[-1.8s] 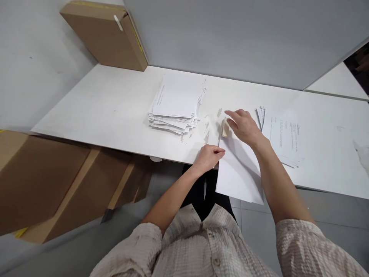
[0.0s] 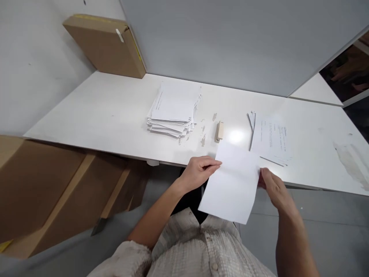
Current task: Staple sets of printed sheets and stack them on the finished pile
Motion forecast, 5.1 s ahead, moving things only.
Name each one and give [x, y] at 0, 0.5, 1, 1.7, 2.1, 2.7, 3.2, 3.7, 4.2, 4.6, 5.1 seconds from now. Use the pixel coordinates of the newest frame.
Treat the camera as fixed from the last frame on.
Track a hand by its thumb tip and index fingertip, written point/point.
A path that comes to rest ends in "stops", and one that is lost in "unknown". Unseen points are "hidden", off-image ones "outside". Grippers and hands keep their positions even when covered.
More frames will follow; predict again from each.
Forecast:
white paper set: [232, 182] [253, 156] [270, 136] stops
lightly printed white sheet: [175, 102] [175, 102] [175, 102] [173, 104] [202, 144] [199, 154] [215, 175] hidden hidden hidden hidden
printed white sheet: hidden hidden hidden hidden [173, 104] [175, 103] [190, 146] [214, 176] [226, 143] [224, 143] [226, 166]
left hand: [218, 167]/[223, 167] [207, 151]/[210, 148] [192, 137]/[192, 132] [175, 122]/[176, 124] [196, 167]/[197, 163] [172, 119]/[174, 121] [185, 168]/[192, 165] [191, 183]/[191, 170] [192, 142]/[197, 128] [198, 141]/[201, 135] [204, 153]/[206, 149]

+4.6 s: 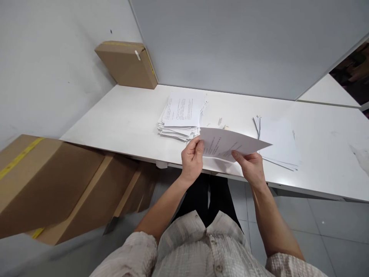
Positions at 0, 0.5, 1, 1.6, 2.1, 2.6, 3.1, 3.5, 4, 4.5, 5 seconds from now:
printed white sheet: [227, 144] [229, 166] [236, 178] [242, 171] [234, 167] [234, 168] [233, 168] [232, 169] [228, 173] [268, 162] [277, 139]
left hand: [203, 142]/[206, 137] [209, 154]/[211, 150] [223, 160]/[226, 158] [226, 154]/[230, 154] [227, 154]/[229, 153] [226, 154]/[230, 154] [226, 153]/[229, 153] [226, 153]/[229, 153] [221, 164]/[224, 162] [233, 168]/[239, 159] [209, 154]/[212, 150]
right hand: [233, 153]/[232, 145] [237, 167]/[236, 164] [243, 173]/[242, 169] [251, 164]/[254, 162] [226, 121]/[225, 119] [216, 126]/[215, 125] [214, 129]/[214, 127] [213, 130]/[215, 125] [247, 129]/[243, 129] [287, 164]/[288, 165] [286, 134]/[289, 132]

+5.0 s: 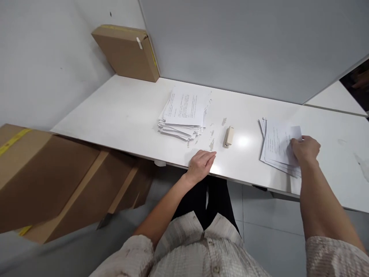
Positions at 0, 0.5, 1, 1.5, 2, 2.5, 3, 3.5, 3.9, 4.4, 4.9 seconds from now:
printed white sheet: [186, 106] [186, 106] [188, 108] [210, 163] [211, 170] [207, 206] hidden hidden hidden hidden hidden
printed white sheet: hidden hidden hidden [186, 106] [188, 105] [214, 174] [217, 179] [229, 152] [226, 157] [235, 187] [243, 179]
left hand: [213, 157]/[216, 152] [179, 124]/[181, 121] [179, 123]/[179, 123] [187, 134]/[188, 127] [178, 117]/[180, 119] [192, 193]/[200, 194] [190, 171]/[189, 166] [202, 144]/[204, 144] [205, 148]/[206, 151] [223, 167]/[225, 166] [230, 159]/[232, 158]
right hand: [292, 139]/[295, 137] [244, 151]/[244, 143] [220, 157]/[215, 155] [223, 165]/[216, 165] [225, 168]/[215, 169] [231, 171]/[216, 171] [226, 184]/[221, 181] [238, 155]/[238, 148] [237, 162]/[236, 158] [245, 180]/[242, 176] [253, 171]/[252, 170]

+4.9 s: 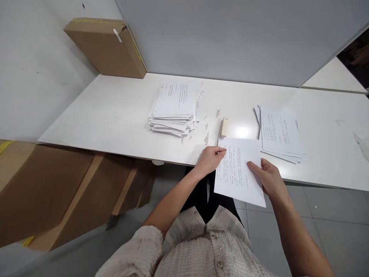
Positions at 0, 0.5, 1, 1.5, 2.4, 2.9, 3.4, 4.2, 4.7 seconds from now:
printed white sheet: [239, 171] [235, 167] [234, 168] [233, 168] [233, 180] [288, 132] [282, 134] stops
printed white sheet: [176, 98] [176, 98] [176, 98] [176, 98] [176, 98] [176, 98] [176, 98] [205, 155] [205, 168]
left hand: [226, 152]/[228, 151] [225, 152]/[228, 151] [225, 152]/[228, 150] [225, 151]/[228, 150] [221, 171]/[225, 166] [192, 138]/[194, 134] [178, 119]/[179, 113] [193, 167]/[193, 161] [178, 122]/[179, 122]
right hand: [249, 162]/[249, 161] [237, 114]/[237, 108] [212, 120]/[211, 120] [210, 122]/[211, 117] [261, 176]/[257, 184] [304, 117]/[296, 122] [234, 153]/[232, 145] [212, 155]/[206, 153] [215, 166]/[208, 166]

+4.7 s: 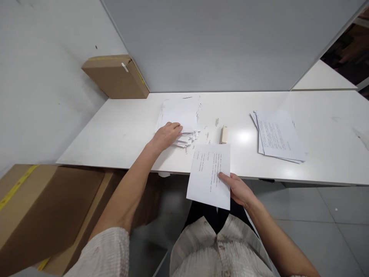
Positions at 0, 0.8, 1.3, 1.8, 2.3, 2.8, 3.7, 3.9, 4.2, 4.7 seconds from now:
printed white sheet: [210, 175] [217, 200] hidden hidden hidden hidden hidden hidden hidden hidden
plain white sheet: [179, 114] [203, 168] [214, 172] [216, 147] [221, 151] [234, 182] [235, 169] [237, 170] stops
left hand: [181, 133]/[182, 134] [199, 196]/[204, 195] [191, 164]/[189, 154] [195, 148]/[198, 144] [197, 147]/[199, 156] [220, 164]/[222, 163] [226, 158]/[228, 157] stops
right hand: [219, 173]/[212, 173] [228, 168]/[215, 173] [223, 182]/[219, 179] [227, 155]/[225, 150] [232, 159]/[232, 158] [244, 177]/[242, 176] [239, 124]/[239, 119] [217, 120]/[217, 119] [210, 128]/[211, 127] [210, 129]/[210, 125]

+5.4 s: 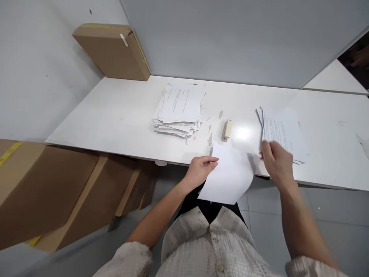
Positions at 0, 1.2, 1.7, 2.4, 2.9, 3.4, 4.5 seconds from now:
plain white sheet: [227, 174] [287, 135] stops
printed white sheet: [180, 104] [180, 104] [183, 105] [216, 156] [213, 172] hidden hidden
printed white sheet: hidden hidden hidden [183, 104] [195, 130] [225, 167] [230, 148]
left hand: [218, 163]/[220, 160] [190, 122]/[190, 119] [183, 121]/[184, 124] [207, 170]/[207, 161] [197, 152]/[202, 144] [202, 171]/[199, 152] [200, 142]/[200, 141]
right hand: [263, 142]/[259, 152] [247, 145]/[246, 137] [213, 156]/[210, 153] [220, 157]/[215, 153] [226, 166]/[218, 165] [229, 173]/[222, 169] [233, 154]/[230, 149]

